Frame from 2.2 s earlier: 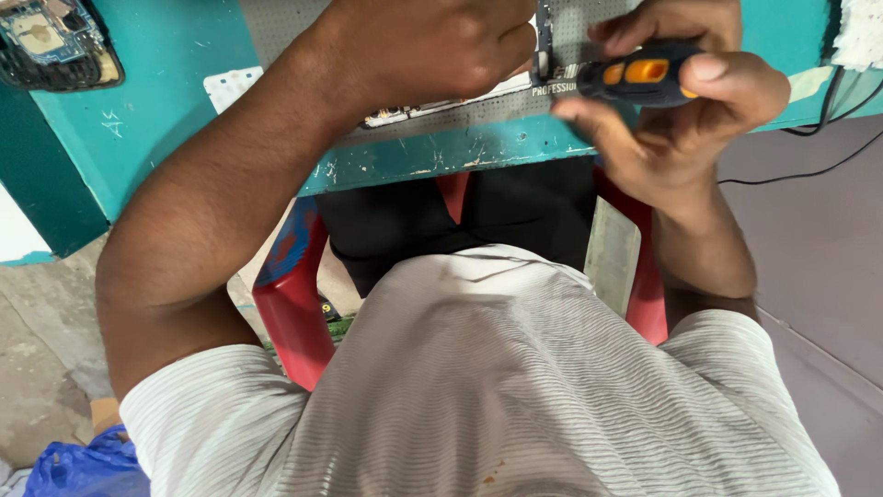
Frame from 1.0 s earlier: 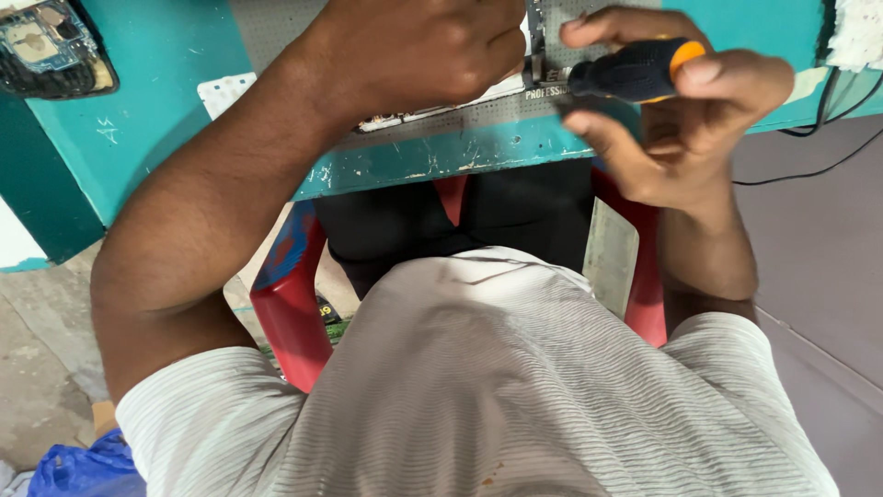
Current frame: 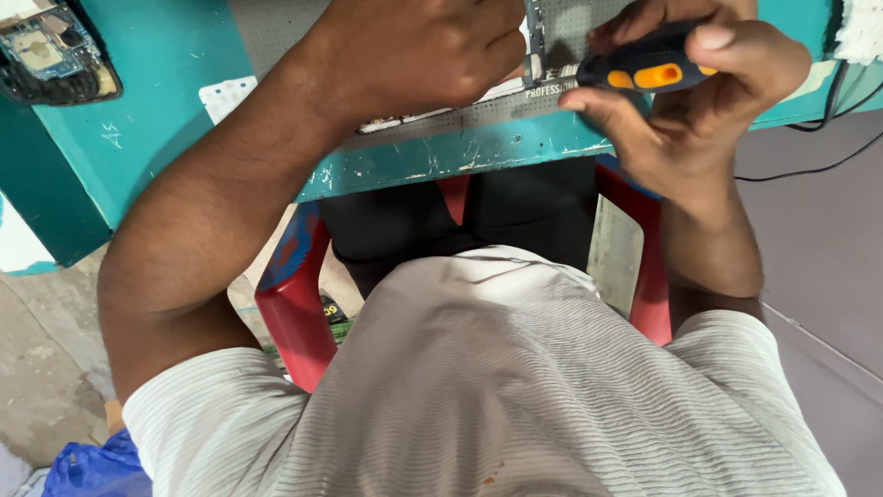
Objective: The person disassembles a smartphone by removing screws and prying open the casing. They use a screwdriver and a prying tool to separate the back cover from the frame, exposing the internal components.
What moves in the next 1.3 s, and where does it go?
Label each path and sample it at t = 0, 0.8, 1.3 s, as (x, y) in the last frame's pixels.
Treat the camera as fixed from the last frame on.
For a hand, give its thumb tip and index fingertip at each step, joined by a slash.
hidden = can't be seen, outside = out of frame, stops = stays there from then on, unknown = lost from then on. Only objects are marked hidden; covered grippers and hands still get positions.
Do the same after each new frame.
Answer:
left hand: (493, 38)/(474, 35) (489, 49)/(482, 48) (505, 74)/(509, 65)
right hand: (564, 96)/(700, 39) (553, 106)/(682, 70) (568, 96)/(710, 53)

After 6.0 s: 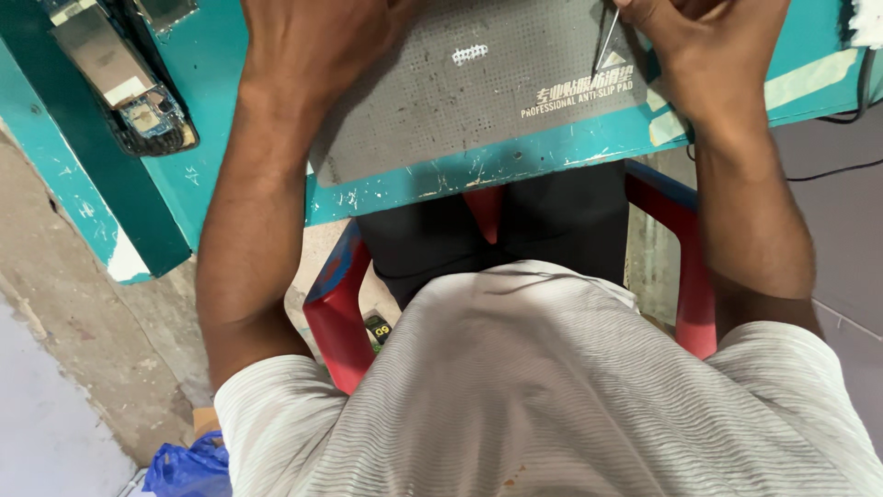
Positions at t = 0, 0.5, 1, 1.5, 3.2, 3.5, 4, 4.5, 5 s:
black and orange screwdriver: (617, 11) (644, 15) hidden hidden hidden hidden hidden hidden hidden
opened smartphone frame: hidden (485, 72) (488, 78) (485, 84) (483, 90) (499, 75) (503, 80) (496, 77) (494, 79)
right hand: (637, 2)/(639, 8) outside/(626, 23) (604, 45)/(623, 17) (568, 101)/(577, 75) outside (593, 91)/(608, 58) (569, 57)/(593, 41) (571, 59)/(587, 40) (560, 56)/(590, 47)

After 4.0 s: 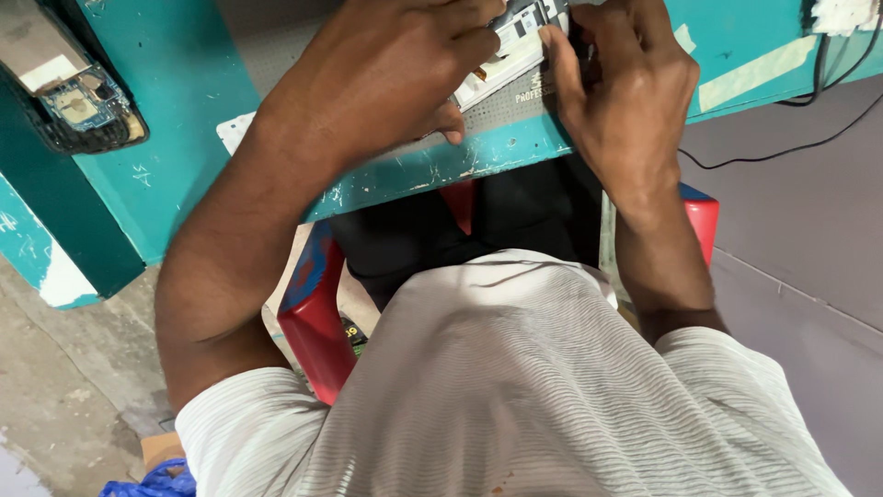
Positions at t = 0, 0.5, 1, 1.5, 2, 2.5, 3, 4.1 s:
small black phone speaker cover: (555, 14) (545, 7) (541, 9) (556, 5) (551, 1) (553, 6) (593, 30) hidden
left hand: (454, 132)/(483, 54) (451, 130)/(470, 57) (450, 130)/(467, 60) (446, 133)/(474, 68) (445, 133)/(480, 72) (443, 137)/(477, 71) (446, 143)/(487, 77) (439, 149)/(489, 77)
right hand: (552, 37)/(578, 19) (553, 40)/(570, 19) (543, 36)/(574, 27) (524, 15)/outside (541, 3)/outside outside outside/(626, 7) unknown

